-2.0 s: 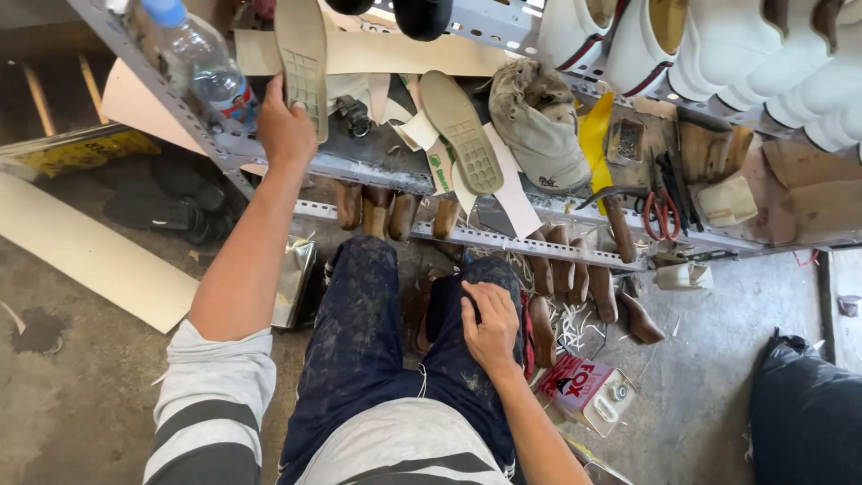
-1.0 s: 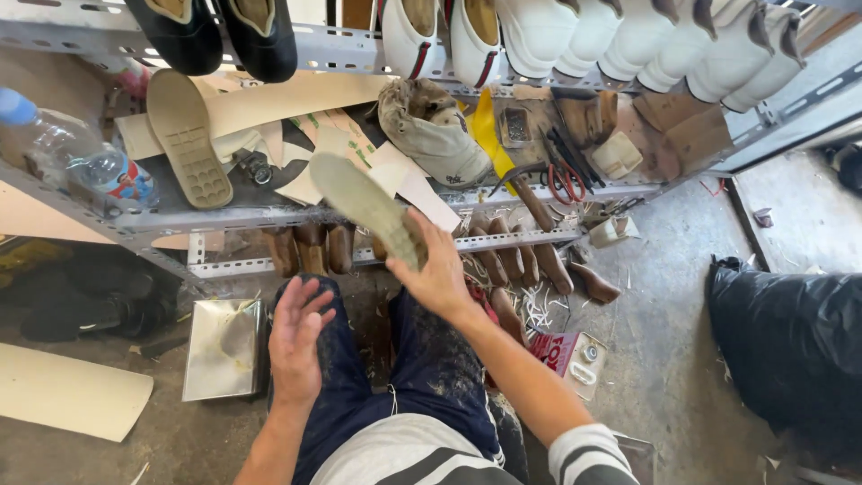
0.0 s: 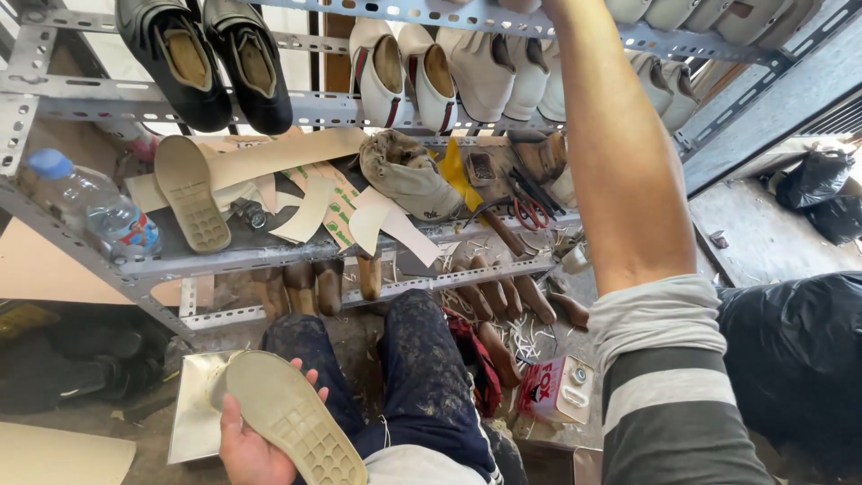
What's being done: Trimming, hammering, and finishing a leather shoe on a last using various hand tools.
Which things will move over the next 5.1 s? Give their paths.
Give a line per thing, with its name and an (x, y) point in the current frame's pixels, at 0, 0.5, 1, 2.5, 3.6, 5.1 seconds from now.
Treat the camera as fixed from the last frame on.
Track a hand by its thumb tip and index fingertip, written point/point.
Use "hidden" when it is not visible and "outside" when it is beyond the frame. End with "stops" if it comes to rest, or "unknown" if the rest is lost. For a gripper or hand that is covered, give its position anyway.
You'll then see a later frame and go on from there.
beige rubber sole: (294, 420) (293, 420) (316, 389) stops
cream leather shoe on a wooden last: hidden (566, 35) (385, 343) (380, 372) (384, 353) (379, 348)
dark flat trimming knife: hidden hidden hidden hidden (413, 337) (402, 319)
left hand: (225, 398)/(276, 362) (276, 383)/(251, 382) (336, 349)/(339, 294) (357, 330)/(378, 335) (352, 306)/(396, 307) (344, 307)/(394, 315)
right hand: outside (615, 32)/(589, 8) (445, 356)/(408, 360) (553, 196)/(547, 195) (416, 339)/(411, 353) (405, 322)/(413, 325)

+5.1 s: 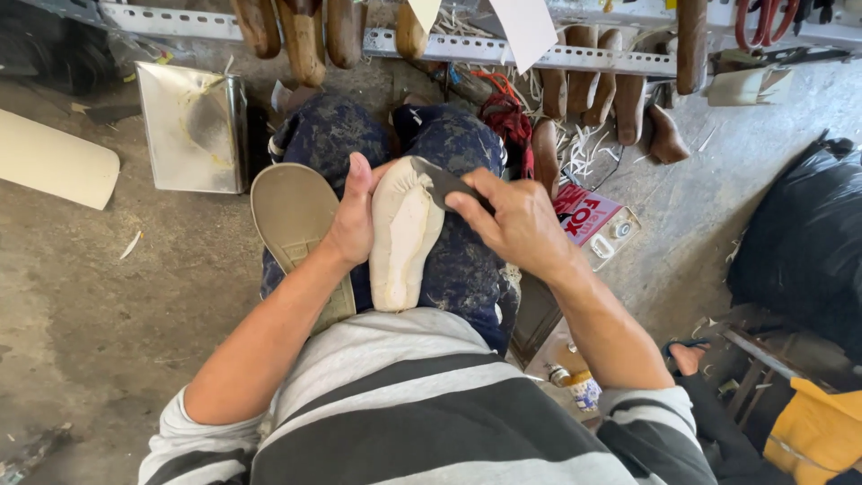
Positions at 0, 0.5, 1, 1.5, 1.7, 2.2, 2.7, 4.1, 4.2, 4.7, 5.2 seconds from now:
dark flat trimming knife: (451, 186) (435, 171) (437, 183) (440, 195) (458, 203) (424, 218) (498, 210) (471, 214) (464, 211) (446, 213) (438, 214)
left hand: (358, 149)/(441, 178) (353, 149)/(442, 199) (354, 157)/(451, 187) (351, 155)/(453, 184) (352, 152)/(452, 176) (357, 150)/(443, 169) (366, 146)/(448, 161) (418, 311)/(410, 262) stops
right hand: (455, 196)/(466, 199) (448, 178)/(463, 179) (451, 184)/(473, 179) (453, 205)/(472, 188) (472, 209)/(495, 196) (419, 212)/(418, 201) (462, 219)/(471, 203) (477, 228)/(465, 231) (469, 227)/(458, 230) (456, 232)/(444, 238) (450, 231)/(440, 241)

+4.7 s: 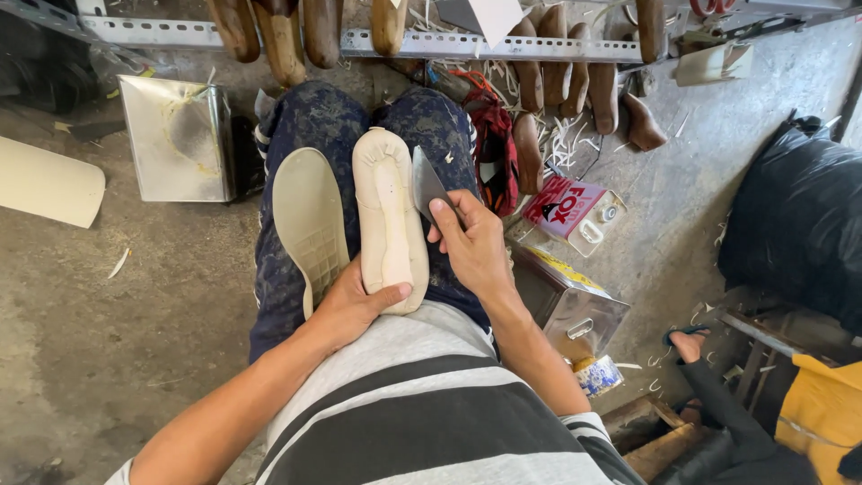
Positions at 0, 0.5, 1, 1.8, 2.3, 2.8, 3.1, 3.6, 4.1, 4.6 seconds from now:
cream leather shoe on a wooden last: (391, 221) (391, 217) (394, 215) (391, 217) (389, 216) (387, 221) (387, 218) (390, 216) (420, 220) (490, 284)
dark flat trimming knife: (428, 186) (421, 185) (413, 144) (394, 133) (390, 143) (394, 154) (394, 163) (666, 20) outside hidden
left hand: (410, 289)/(397, 245) (412, 283)/(401, 239) (410, 286)/(397, 244) (415, 282)/(397, 242) (413, 281)/(394, 247) (412, 286)/(392, 252) (411, 283)/(392, 249) (407, 277)/(397, 240) (427, 300)/(406, 239) (417, 273)/(386, 195)
right hand: (440, 204)/(429, 212) (433, 200)/(425, 213) (420, 159)/(418, 177) (406, 150)/(425, 145) (401, 144)/(422, 140) (405, 161)/(428, 147) (406, 172)/(428, 152) (662, 60)/(662, 26) outside (524, 304)/(488, 252)

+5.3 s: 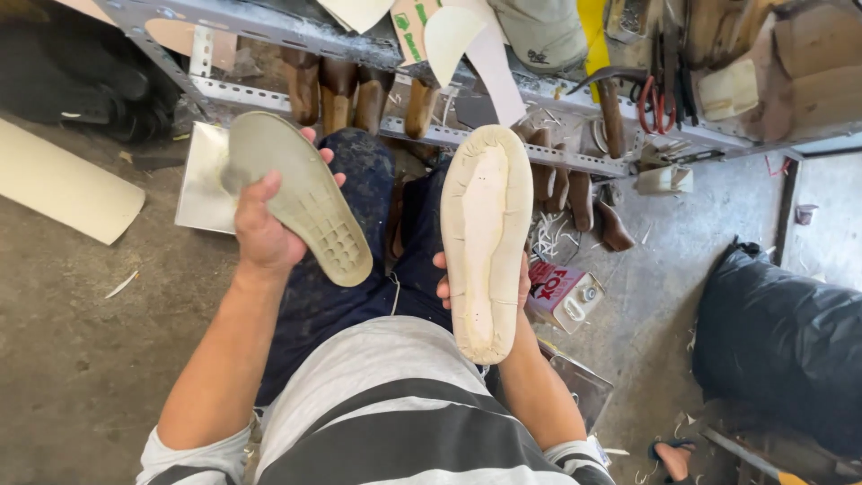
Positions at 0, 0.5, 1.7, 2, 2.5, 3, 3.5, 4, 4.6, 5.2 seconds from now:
beige rubber sole: (303, 198) (307, 192) (363, 247) (372, 260) (399, 313) (385, 314) (371, 295) (382, 211) (396, 205) (401, 201)
cream leather shoe on a wooden last: (486, 242) (360, 210) (391, 235) (398, 243) (427, 285) (417, 286) (410, 277) hidden hidden hidden
left hand: (274, 176)/(292, 130) (347, 238)/(300, 114) (380, 207)/(344, 123) (397, 240)/(360, 127) (430, 305)/(405, 184) (406, 351)/(394, 191) (415, 313)/(396, 166) (412, 229)/(473, 190) (425, 216)/(462, 171) (427, 204)/(468, 168)
right hand: (528, 252)/(435, 255) (373, 265)/(396, 202) (471, 308)/(436, 217) (458, 347)/(449, 240) (465, 375)/(465, 265) (463, 382)/(461, 264) (415, 391)/(395, 255) (611, 148)/(611, 132) (620, 21)/(625, 27) (649, 4)/(643, 7)

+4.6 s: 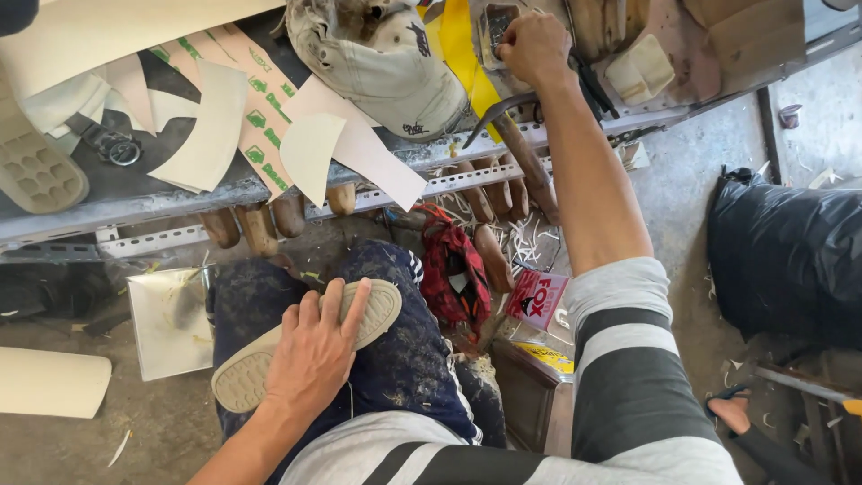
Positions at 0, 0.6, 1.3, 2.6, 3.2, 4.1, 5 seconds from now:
left hand: (347, 334)/(365, 282) (341, 328)/(367, 282) (340, 330)/(370, 282) (337, 329)/(365, 282) (343, 329)/(358, 282) (335, 325)/(339, 285) (329, 321)/(338, 280)
right hand: (495, 42)/(504, 44) (513, 23)/(508, 27) (526, 28)/(512, 31) (515, 35)/(512, 38) (376, 314)/(375, 315) (360, 315)/(366, 318) (524, 157)/(533, 135)

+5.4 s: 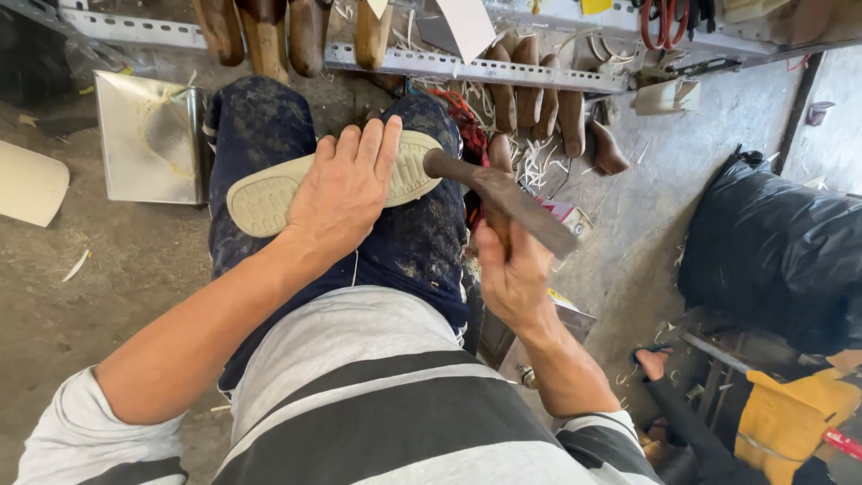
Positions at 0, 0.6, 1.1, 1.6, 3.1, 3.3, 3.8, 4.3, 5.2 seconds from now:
beige rubber sole: (334, 183) (331, 185) (333, 184) (331, 188) (361, 163) (370, 152) (356, 182) (375, 283) (383, 314)
cream leather shoe on a wooden last: hidden hidden hidden hidden (320, 170) (328, 163) (324, 189) (368, 246) (375, 270)
wooden-handled hammer: (498, 216) (457, 195) (468, 188) (566, 114) (620, 19) (620, 19) (620, 19) (620, 19) hidden
left hand: (368, 174)/(395, 121) (364, 179)/(391, 121) (366, 176)/(392, 121) (370, 171)/(393, 122) (323, 174)/(288, 96) (320, 162)/(306, 120) (392, 232)/(255, 144) (353, 281)/(355, 199) (392, 294)/(345, 231)
right hand: (478, 224)/(476, 228) (448, 218)/(454, 193) (458, 203)/(460, 183) (537, 138)/(553, 118) (376, 222)/(379, 72) (374, 165)/(347, 106) (408, 166)/(325, 96) (398, 294)/(452, 197) outside

